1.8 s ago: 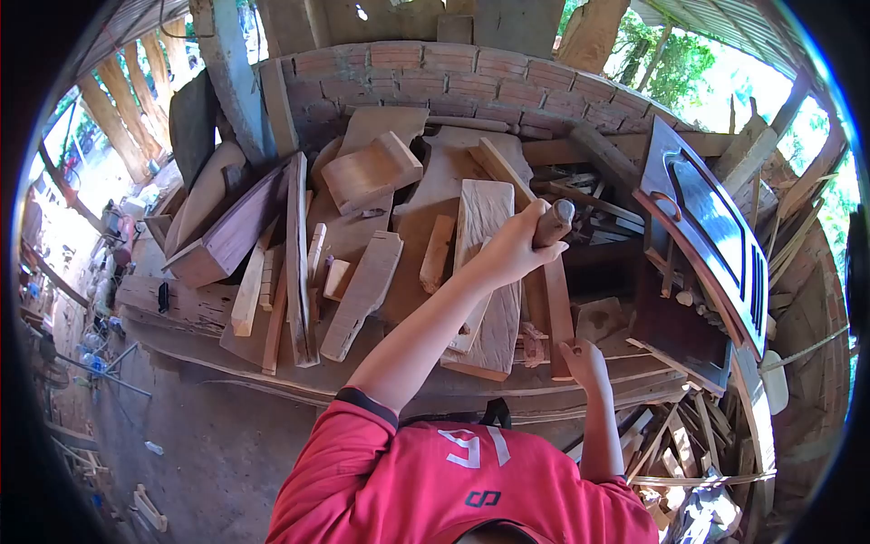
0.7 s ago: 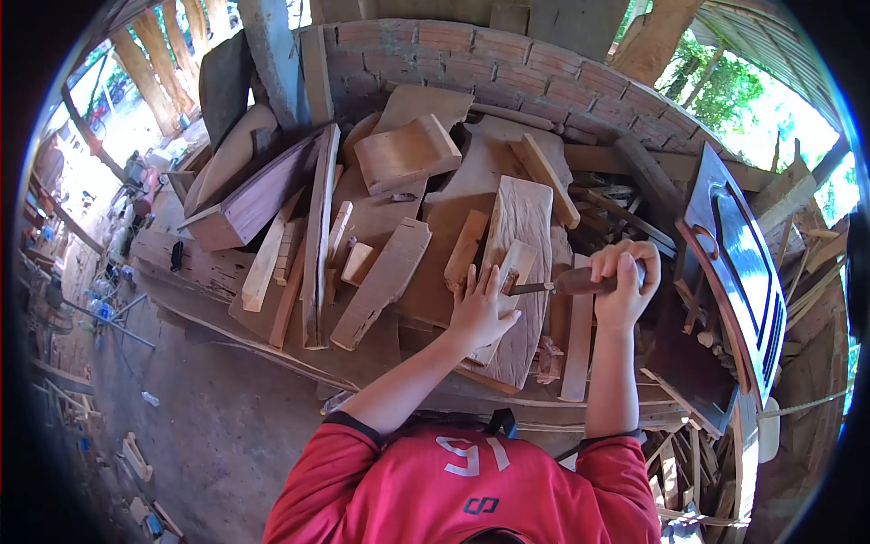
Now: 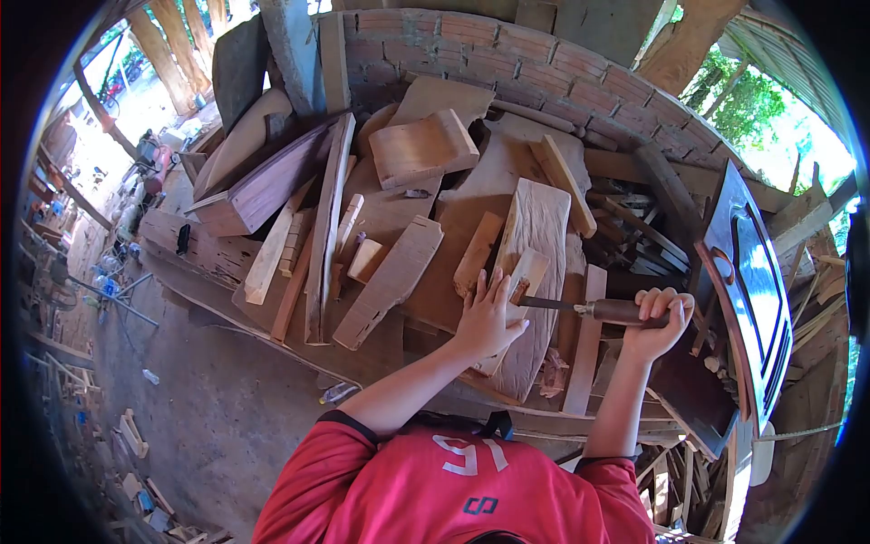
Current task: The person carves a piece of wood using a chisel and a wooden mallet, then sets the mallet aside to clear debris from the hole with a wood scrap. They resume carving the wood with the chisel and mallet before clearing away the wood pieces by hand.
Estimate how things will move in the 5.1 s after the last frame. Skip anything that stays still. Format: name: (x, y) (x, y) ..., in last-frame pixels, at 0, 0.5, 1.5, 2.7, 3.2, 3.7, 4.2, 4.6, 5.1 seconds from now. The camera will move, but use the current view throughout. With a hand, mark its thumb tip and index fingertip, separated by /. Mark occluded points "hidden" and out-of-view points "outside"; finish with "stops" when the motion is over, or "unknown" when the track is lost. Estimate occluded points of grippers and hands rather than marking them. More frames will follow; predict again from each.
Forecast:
chisel with dark wooden handle: (598, 310) (596, 318) (594, 288) (589, 269) (576, 258) (587, 278) (580, 262) (586, 259) (579, 261)
right hand: (681, 302)/(674, 307) (676, 315)/(669, 321) (677, 255)/(669, 266) (654, 222)/(650, 235) (641, 210)/(639, 218) (663, 240)/(659, 246) (645, 199)/(638, 208) (654, 191)/(645, 203) (639, 193)/(637, 206)

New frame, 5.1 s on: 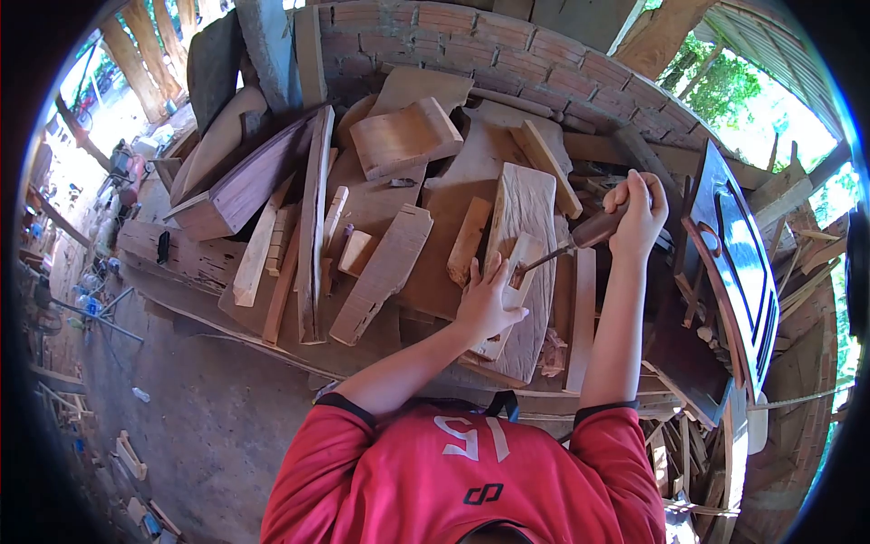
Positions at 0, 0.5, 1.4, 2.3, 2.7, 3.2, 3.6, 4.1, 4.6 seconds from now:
chisel with dark wooden handle: (579, 238) (583, 234) (595, 226) (573, 227) (576, 215) (581, 226) (593, 234) stops
right hand: (634, 171)/(631, 184) (651, 183)/(643, 190) (635, 189)/(623, 197) (584, 195)/(579, 202) (589, 174)/(584, 183) (594, 191)/(590, 197) (622, 188)/(619, 200) (626, 193)/(624, 203) (633, 201)/(622, 194)

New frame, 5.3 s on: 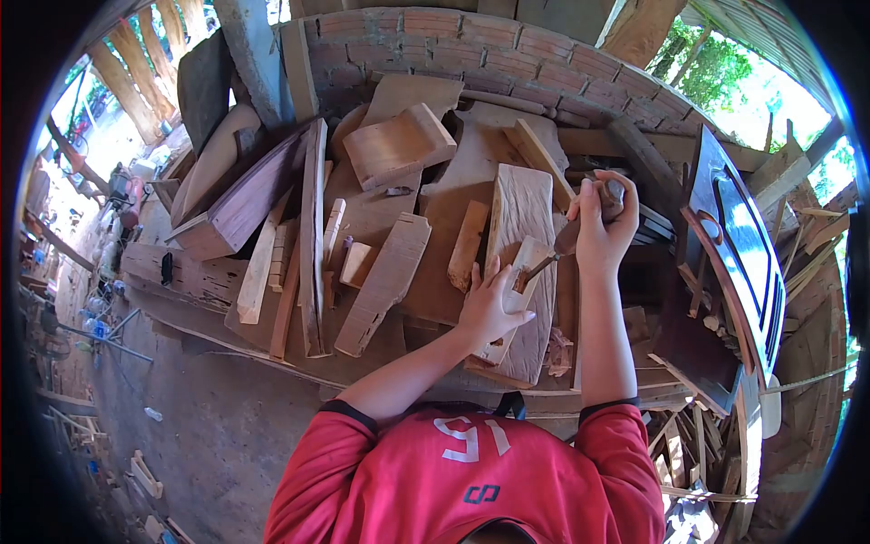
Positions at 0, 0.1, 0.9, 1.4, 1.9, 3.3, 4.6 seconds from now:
chisel with dark wooden handle: (571, 237) (571, 241) (575, 278) (580, 258) (599, 223) (594, 229) (591, 234)
long wooden bar mallet: (578, 325) (578, 325) (578, 325) (578, 325) (578, 325) (706, 198) (790, 228)

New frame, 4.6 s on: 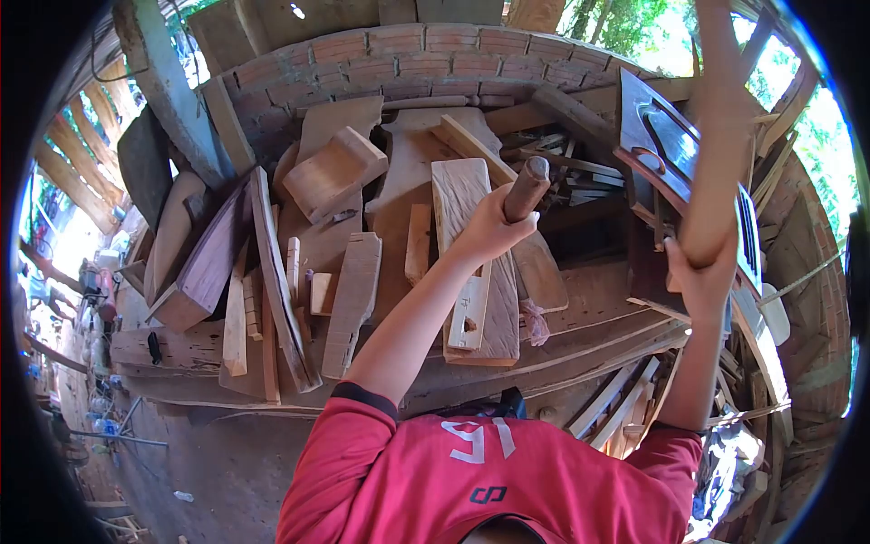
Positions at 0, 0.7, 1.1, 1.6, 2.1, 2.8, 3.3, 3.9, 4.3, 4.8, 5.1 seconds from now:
chisel with dark wooden handle: (521, 200) (523, 200) (524, 204) (509, 205) (510, 208) (523, 207) (527, 207) (502, 197) (531, 182) (551, 181) (559, 188)
long wooden bar mallet: (720, 129) (615, 171) (538, 247) (544, 209) (556, 201) (550, 229) stops
pale wooden workpiece with mortise holes: (470, 295) (470, 295) (470, 295) (470, 295) (470, 295) (470, 295) (470, 295) (470, 295) (490, 312) (487, 304) (485, 293)
left hand: (536, 220)/(529, 207) (537, 224)/(530, 205) (543, 219)/(532, 216) (530, 214)/(525, 207) (528, 213)/(523, 206) (536, 211)/(531, 203) (540, 212)/(537, 203) (505, 217)/(479, 200) (512, 274)/(468, 251) (489, 274)/(448, 253) (493, 271)/(451, 250)
right hand: (663, 246)/(705, 197) (640, 274)/(662, 207) (530, 290)/(547, 274) (534, 271)/(552, 252) (537, 286)/(544, 245) (526, 288)/(521, 251) (526, 280)/(525, 243) (538, 192)/(523, 156) (525, 196)/(521, 178) (534, 200)/(538, 183) (548, 200)/(551, 183)

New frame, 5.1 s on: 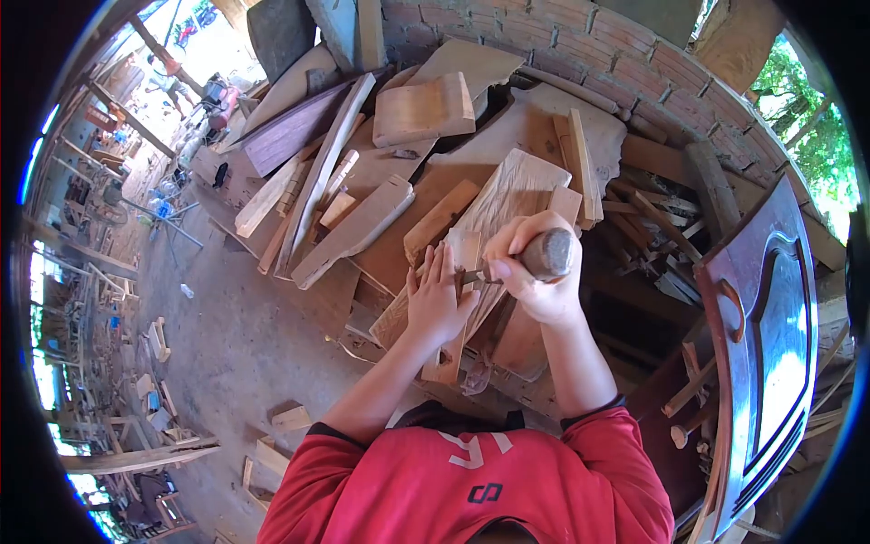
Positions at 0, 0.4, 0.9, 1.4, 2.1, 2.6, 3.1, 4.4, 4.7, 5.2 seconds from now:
chisel with dark wooden handle: (523, 264) (515, 281) (516, 287) (522, 288) (551, 290) (555, 290) (570, 287) (520, 295) (495, 272) (537, 275)
right hand: (492, 269)/(518, 250) (521, 280)/(548, 263) (540, 286)/(566, 274) (554, 288)/(575, 278) (607, 284)/(614, 291) (618, 276)/(619, 284) (640, 279)/(641, 287) (569, 262)/(584, 263) (511, 216)/(526, 222) (606, 246)/(605, 253)

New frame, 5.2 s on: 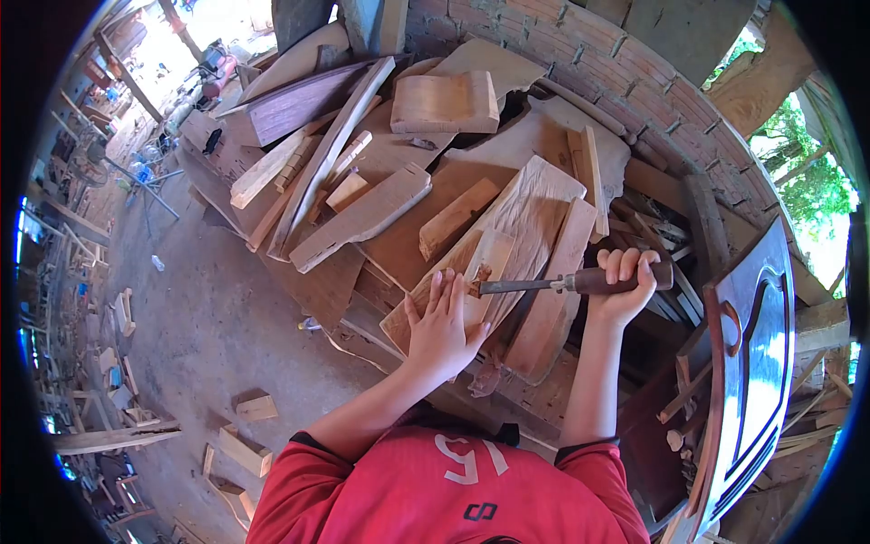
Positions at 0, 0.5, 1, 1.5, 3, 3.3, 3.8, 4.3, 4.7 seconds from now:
chisel with dark wooden handle: (576, 282) (579, 302) (566, 288) (575, 294) (604, 291) (597, 303) (577, 304) (557, 295) (595, 312)
pale wooden workpiece with mortise holes: (478, 291) (477, 298) (481, 296) (481, 291) hidden (484, 298) (492, 304) (490, 302) (497, 294)
right hand: (644, 261)/(641, 267) (648, 286)/(639, 295) (605, 258)/(621, 256) (635, 272)/(643, 273) (676, 273)/(668, 278) (673, 279)/(662, 286) (638, 277)/(641, 277) (614, 268)/(622, 268) (689, 320)/(681, 306)

